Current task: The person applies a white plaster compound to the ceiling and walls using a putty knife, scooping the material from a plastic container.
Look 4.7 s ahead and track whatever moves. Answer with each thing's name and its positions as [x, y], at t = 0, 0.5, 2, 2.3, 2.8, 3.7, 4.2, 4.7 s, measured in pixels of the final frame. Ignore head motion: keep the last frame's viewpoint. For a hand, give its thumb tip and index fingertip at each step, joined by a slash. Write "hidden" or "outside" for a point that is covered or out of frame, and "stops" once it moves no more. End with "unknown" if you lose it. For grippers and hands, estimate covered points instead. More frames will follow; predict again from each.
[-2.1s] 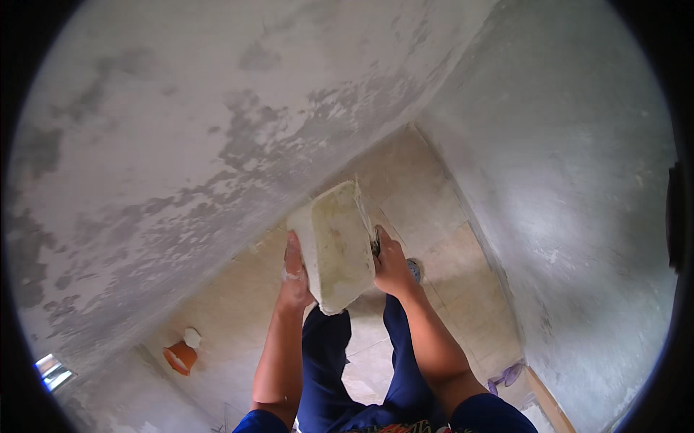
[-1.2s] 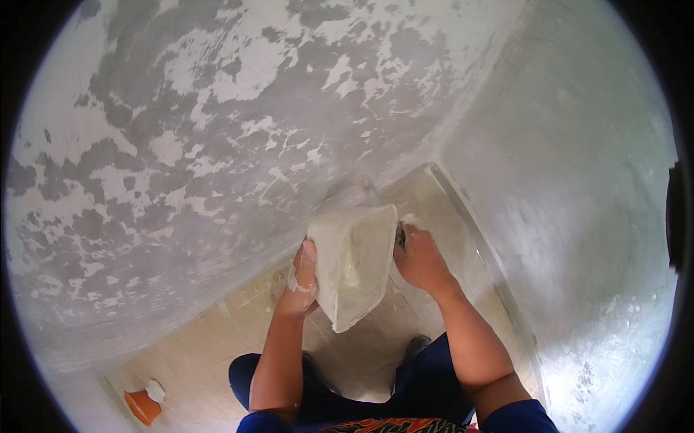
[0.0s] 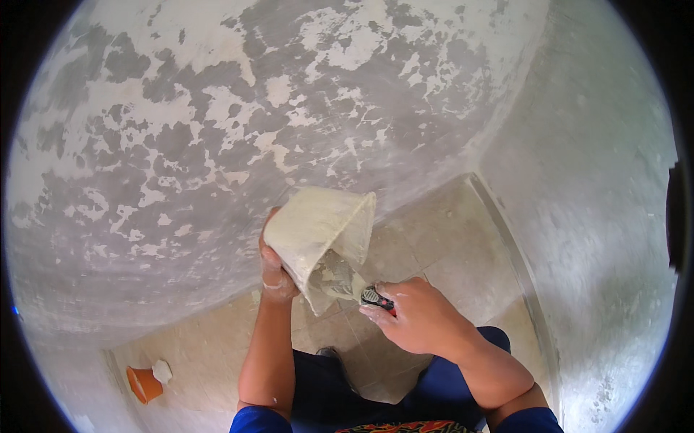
white plastic plaster container: [320, 240] [324, 225] [382, 208] [355, 202] [341, 240] [340, 225] [336, 226] [331, 222]
putty knife with red and black handle: [356, 288] [356, 270] [489, 157] [447, 157] [447, 134] [421, 188] [391, 192] [478, 150]
left hand: [260, 253]/[287, 206] [262, 221]/[305, 197] [314, 194]/[364, 182] [292, 199]/[344, 178] [289, 233]/[333, 207] [292, 227]/[320, 207] [292, 232]/[319, 213] [283, 230]/[307, 210]
right hand: [370, 309]/[389, 311] [367, 292]/[384, 293] [474, 158]/[476, 154] [422, 188]/[428, 182] [434, 162]/[456, 142] [425, 212]/[440, 194] [383, 219]/[405, 197] [454, 169]/[476, 163]

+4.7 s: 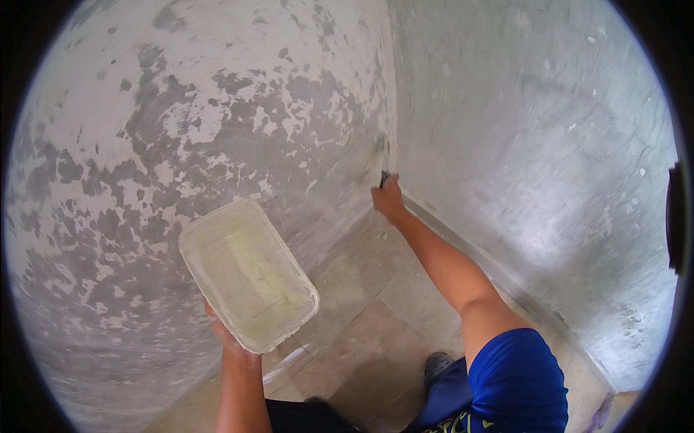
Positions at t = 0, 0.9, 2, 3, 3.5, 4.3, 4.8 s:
white plastic plaster container: [248, 274] [243, 278] [284, 290] [270, 320] [258, 312] [230, 299] [223, 304]
putty knife with red and black handle: [385, 168] [336, 178] [349, 222] [380, 163] [333, 256] [278, 280] [289, 262]
left hand: [208, 289]/[227, 269] [208, 294]/[222, 274] [239, 280]/[266, 266] [223, 305]/[262, 296] [210, 303]/[245, 288] [177, 301]/[219, 277] [180, 306]/[206, 283]
right hand: [367, 194]/[389, 181] [325, 217]/[335, 199] [368, 242]/[370, 223] [376, 195]/[388, 177] [357, 268]/[352, 250] [298, 283]/[295, 268] [308, 265]/[299, 249]

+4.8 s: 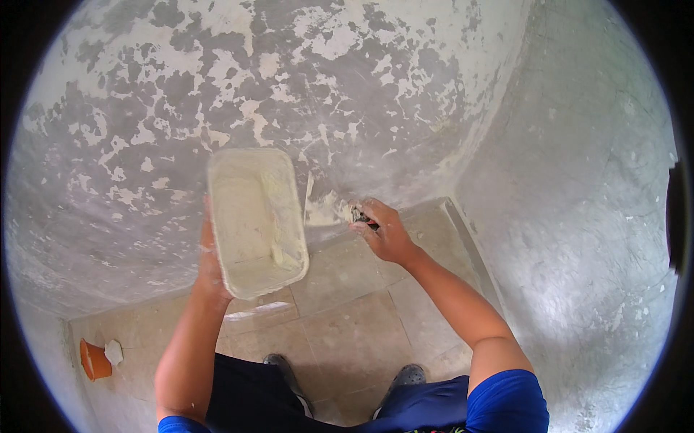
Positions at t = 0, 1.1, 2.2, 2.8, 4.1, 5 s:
white plastic plaster container: [257, 222] [217, 193] [230, 203] [234, 201] [227, 187] [223, 196]
putty knife with red and black handle: [338, 212] [308, 226] [307, 231] [294, 265] [368, 152] [369, 155]
left hand: [211, 204]/[248, 194] [163, 221]/[191, 178] [164, 194]/[221, 177] [160, 197]/[223, 170] [165, 180]/[212, 162] [161, 183]/[208, 167]
right hand: [355, 225]/[354, 205] [320, 250]/[320, 267] [340, 245]/[346, 257] [319, 267]/[324, 290] [367, 173]/[363, 180] [377, 175]/[373, 192]

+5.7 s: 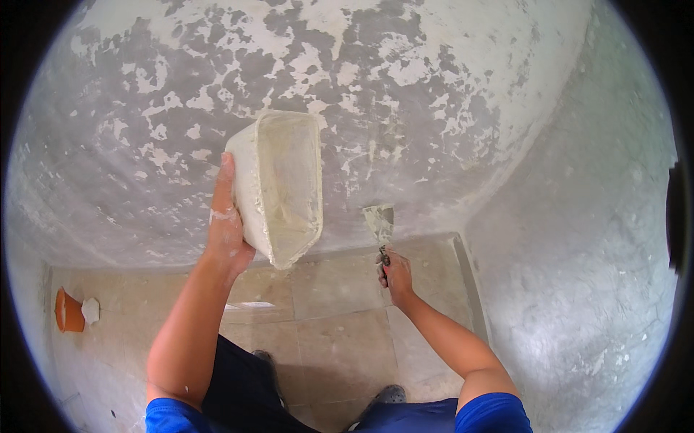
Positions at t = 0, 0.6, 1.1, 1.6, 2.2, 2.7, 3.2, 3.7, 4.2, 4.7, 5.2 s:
white plastic plaster container: [276, 186] [262, 188] [271, 184] [264, 192] [268, 193] [273, 193] [271, 196] [269, 196] [238, 212] [192, 235] [206, 233]
putty knife with red and black handle: [382, 233] [406, 172] [406, 233] [389, 184] [402, 240] [391, 219] [393, 159] [392, 231] [347, 152] [354, 236] [353, 178]
left hand: [223, 154]/[260, 156] [205, 159]/[242, 155] [214, 157]/[248, 151] [215, 162]/[248, 161] [218, 161]/[254, 159] [224, 165]/[256, 165] [216, 169]/[257, 164] [219, 172]/[256, 169] [176, 191]/[215, 178] [143, 218]/[183, 203] [156, 213]/[197, 200]
right hand: [386, 246]/[379, 261] [404, 183]/[398, 204] [407, 240]/[400, 251] [392, 203]/[389, 211] [404, 249]/[407, 264] [389, 233]/[390, 245] [396, 180]/[385, 199] [395, 244]/[395, 261] [347, 179]/[347, 197] [359, 252]/[361, 261] [359, 201]/[358, 222]

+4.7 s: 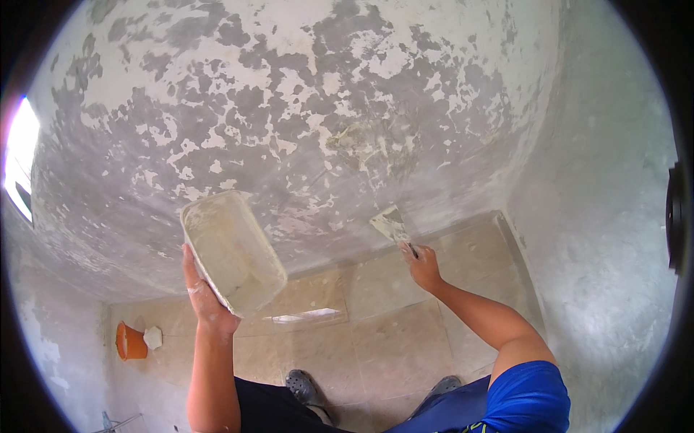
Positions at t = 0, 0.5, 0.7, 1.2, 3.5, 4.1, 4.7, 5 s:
white plastic plaster container: [233, 252] [245, 249] [245, 250] [240, 257] [254, 207] [310, 248] [313, 252] [297, 238]
putty knife with red and black handle: [396, 231] [378, 174] [408, 224] [394, 173] [416, 198] [415, 235] [384, 242] [401, 220]
left hand: [187, 245]/[221, 226] [197, 239]/[234, 221] [195, 239]/[231, 223] [189, 243]/[224, 225] [200, 200]/[241, 184] [272, 212]/[315, 215] [280, 219]/[318, 219] [261, 216]/[300, 212]
right hand: [403, 245]/[407, 254] [388, 195]/[392, 216] [413, 240]/[418, 259] [400, 190]/[402, 210] [418, 216]/[423, 219] [423, 258]/[425, 272] [398, 251]/[404, 258] [411, 243]/[415, 244]

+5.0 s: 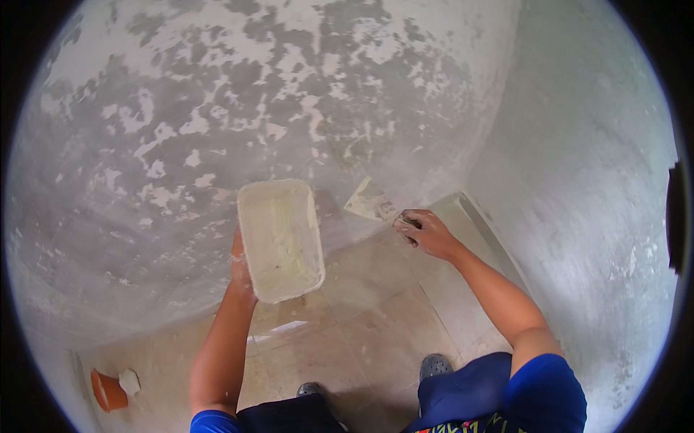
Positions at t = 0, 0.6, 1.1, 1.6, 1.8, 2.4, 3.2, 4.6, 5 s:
white plastic plaster container: [281, 239] [304, 230] [287, 222] [309, 245] [304, 237] [326, 241] [318, 235] [288, 226] [276, 222]
putty knife with red and black handle: [380, 208] [368, 205] [335, 266] [331, 221] [308, 232] [329, 223] [333, 278] [334, 132] [347, 154]
left hand: [239, 220]/[279, 211] [260, 204]/[297, 202] [244, 205]/[277, 202] [259, 214]/[300, 212] [260, 217]/[304, 214] [278, 216]/[317, 217] [274, 215]/[313, 216] [258, 216]/[293, 202] [245, 218]/[276, 201]
right hand: [395, 227]/[397, 230] [391, 220]/[391, 207] [358, 266]/[361, 281] [366, 248]/[355, 223] [353, 274]/[338, 245] [371, 260]/[359, 231] [371, 301]/[359, 284] [355, 151]/[347, 150] [361, 168]/[358, 177]

